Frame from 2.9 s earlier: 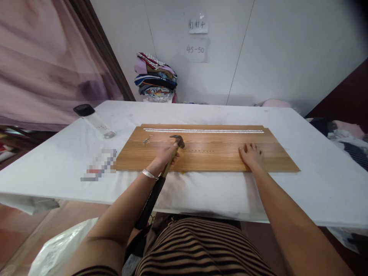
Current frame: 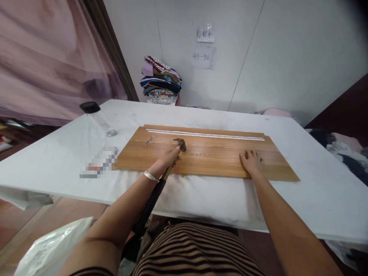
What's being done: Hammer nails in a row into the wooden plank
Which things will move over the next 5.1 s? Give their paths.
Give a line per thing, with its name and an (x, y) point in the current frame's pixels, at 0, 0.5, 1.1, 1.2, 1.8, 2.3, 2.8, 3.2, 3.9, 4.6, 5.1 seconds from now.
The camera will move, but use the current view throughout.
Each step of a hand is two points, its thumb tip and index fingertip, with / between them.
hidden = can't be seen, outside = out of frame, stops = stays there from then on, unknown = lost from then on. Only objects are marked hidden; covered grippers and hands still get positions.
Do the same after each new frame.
claw hammer with yellow and black handle: (163, 180) (164, 179) (164, 179) (163, 180) (163, 179) (163, 178) (187, 166) (207, 177) (213, 182) (216, 161) (211, 163)
left hand: (182, 145)/(180, 154) (183, 145)/(180, 154) (183, 145)/(180, 153) (182, 145)/(180, 155) (182, 144)/(180, 154) (182, 143)/(180, 153) (185, 136)/(185, 139) (201, 144)/(201, 145) (176, 151)/(176, 148) (175, 153)/(175, 149) (172, 153)/(172, 151)
right hand: (242, 154)/(245, 152) (242, 154)/(245, 152) (242, 154)/(245, 152) (242, 153)/(245, 152) (242, 154)/(245, 152) (242, 154)/(245, 152) (221, 154)/(219, 152) (194, 161)/(198, 163) (194, 156)/(199, 157) (195, 150)/(193, 152) (194, 153)/(190, 155)

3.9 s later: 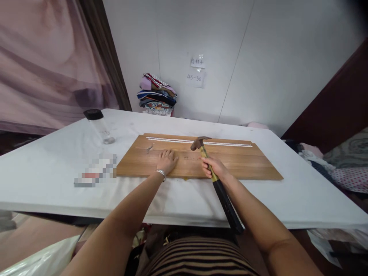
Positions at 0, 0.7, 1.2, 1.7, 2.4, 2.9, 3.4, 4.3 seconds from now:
claw hammer with yellow and black handle: (216, 179) (216, 162) (211, 166) (212, 169) stops
right hand: (199, 157)/(202, 158) (197, 153)/(195, 155) (195, 157)/(191, 159) stops

